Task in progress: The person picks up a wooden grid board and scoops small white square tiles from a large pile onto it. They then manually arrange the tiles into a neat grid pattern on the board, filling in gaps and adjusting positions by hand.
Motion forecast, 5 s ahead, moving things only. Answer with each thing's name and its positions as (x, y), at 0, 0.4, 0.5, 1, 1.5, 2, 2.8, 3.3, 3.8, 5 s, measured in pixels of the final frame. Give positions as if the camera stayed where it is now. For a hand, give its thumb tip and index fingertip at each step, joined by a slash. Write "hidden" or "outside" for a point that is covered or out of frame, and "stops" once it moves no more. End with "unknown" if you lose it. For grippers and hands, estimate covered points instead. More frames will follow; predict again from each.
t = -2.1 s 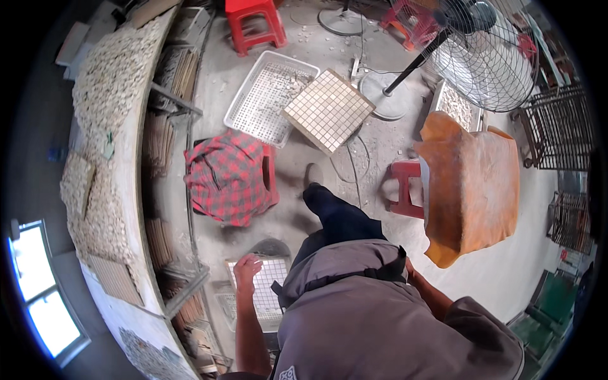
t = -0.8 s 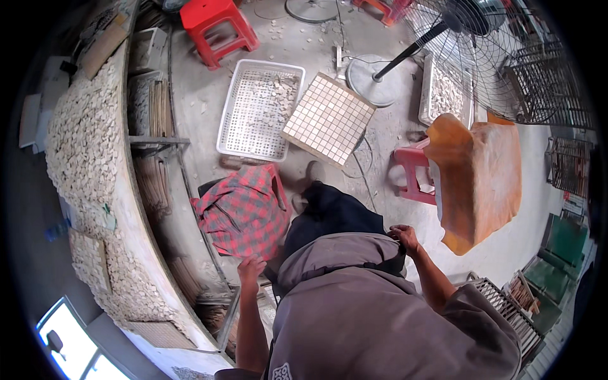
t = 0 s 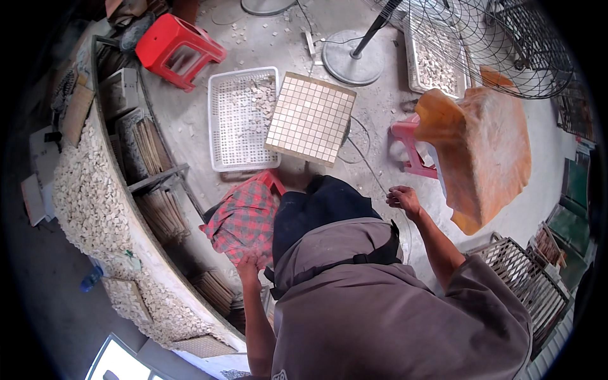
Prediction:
left hand: (253, 253)/(257, 251) (251, 253)/(253, 246) (251, 254)/(253, 248) (252, 261)/(253, 257) (218, 242)/(220, 239) (151, 214)/(149, 211) (147, 206)/(142, 204) (149, 199)/(144, 200) (147, 200)/(143, 201) (161, 208)/(163, 211)
right hand: (392, 189)/(388, 191) (392, 186)/(387, 187) (392, 184)/(388, 186) (390, 176)/(386, 177) (372, 164)/(370, 166) (305, 137)/(308, 140) (248, 96)/(260, 100) (235, 80)/(244, 83) (205, 58)/(216, 63) (133, 54)/(137, 56)

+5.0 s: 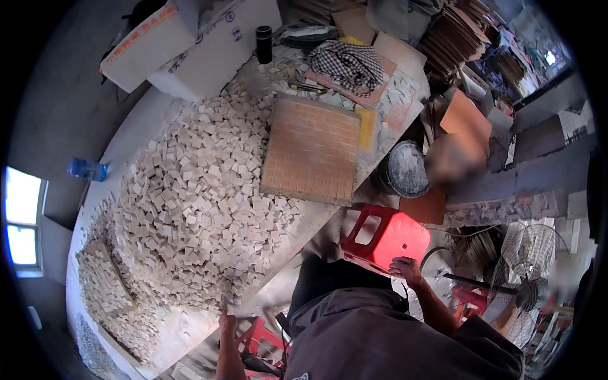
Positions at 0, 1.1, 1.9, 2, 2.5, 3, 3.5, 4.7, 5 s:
wooden grid board: (312, 149) (308, 156) (327, 165) (340, 174) (365, 224) (350, 216) (348, 210) stops
left hand: (229, 316)/(223, 307) (323, 224)/(317, 225) (341, 203)/(337, 203) (351, 214)/(344, 211) (364, 269)/(362, 265) (348, 264)/(346, 261) (346, 258)/(343, 254) (349, 258)/(347, 255) (353, 258)/(350, 255)
right hand: (395, 261)/(391, 261) (342, 117)/(338, 104) (348, 102)/(342, 95) (363, 110)/(357, 103) (393, 175)/(387, 168) (383, 168)/(379, 164) (378, 163)/(378, 159) (279, 153)/(277, 137) (298, 160)/(295, 150)

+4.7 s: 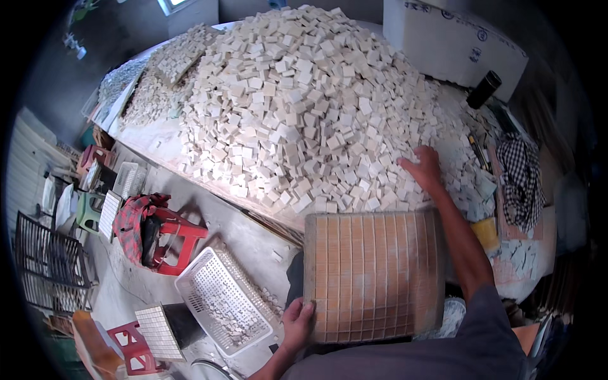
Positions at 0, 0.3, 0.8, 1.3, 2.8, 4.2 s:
left hand: (310, 305)/(313, 301) (312, 309)/(314, 304) (313, 310)/(315, 306) (317, 311)/(319, 308) (359, 134)/(345, 115) (398, 155)/(387, 137)
right hand: (400, 162)/(415, 152) (406, 182)/(415, 174) (353, 50)/(362, 28) (369, 95)/(366, 76) (372, 115)/(369, 96) (396, 130)/(389, 117)

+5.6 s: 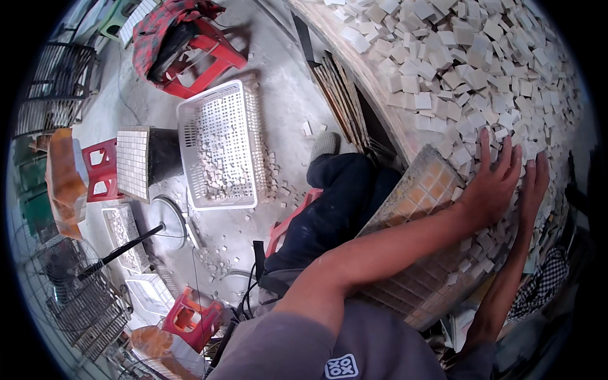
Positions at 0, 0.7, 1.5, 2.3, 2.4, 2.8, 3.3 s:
left hand: (510, 191)/(514, 161) (492, 257)/(495, 240) (355, 152)/(362, 137) (405, 129)/(404, 118) (406, 126)/(405, 116) (388, 133)/(388, 125) (373, 125)/(374, 119)
right hand: (533, 163)/(540, 151) (505, 227)/(512, 214) (507, 211)/(517, 190) (513, 220)/(528, 198) (512, 222)/(528, 201) (494, 243)/(515, 222) (488, 225)/(506, 200)

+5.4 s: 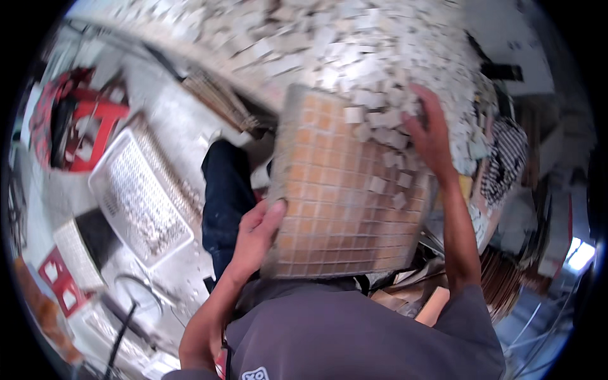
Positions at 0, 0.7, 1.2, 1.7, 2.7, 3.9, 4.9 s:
wooden grid board: (344, 190) (370, 202) stops
left hand: (281, 204)/(292, 204) (305, 133)/(290, 87) (401, 47)/(407, 24) (404, 60)/(411, 41) (378, 200)/(400, 180) (416, 72)/(416, 49) (369, 204)/(388, 176)
right hand: (405, 120)/(412, 91) (436, 113)/(447, 93) (402, 51)/(409, 41) (406, 60)/(411, 53) (419, 183)/(418, 161) (434, 53)/(438, 42) (387, 184)/(391, 168)

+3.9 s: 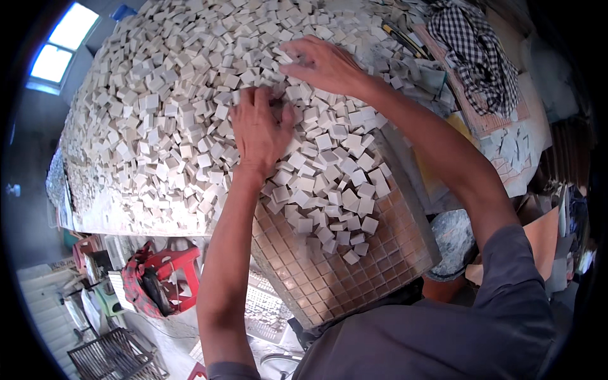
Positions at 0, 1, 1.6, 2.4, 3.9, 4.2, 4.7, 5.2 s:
left hand: (291, 108)/(272, 90) (350, 242)/(343, 214) (309, 241)/(308, 217) (316, 206)/(309, 178) (301, 138)/(292, 117) (322, 190)/(314, 166) (311, 210)/(298, 180) (279, 117)/(262, 92)
right hand: (284, 73)/(282, 53) (345, 223)/(330, 215) (359, 195)/(350, 173) (319, 183)/(315, 170) (306, 130)/(290, 111) (328, 173)/(309, 158) (359, 168)/(347, 151) (292, 101)/(288, 73)

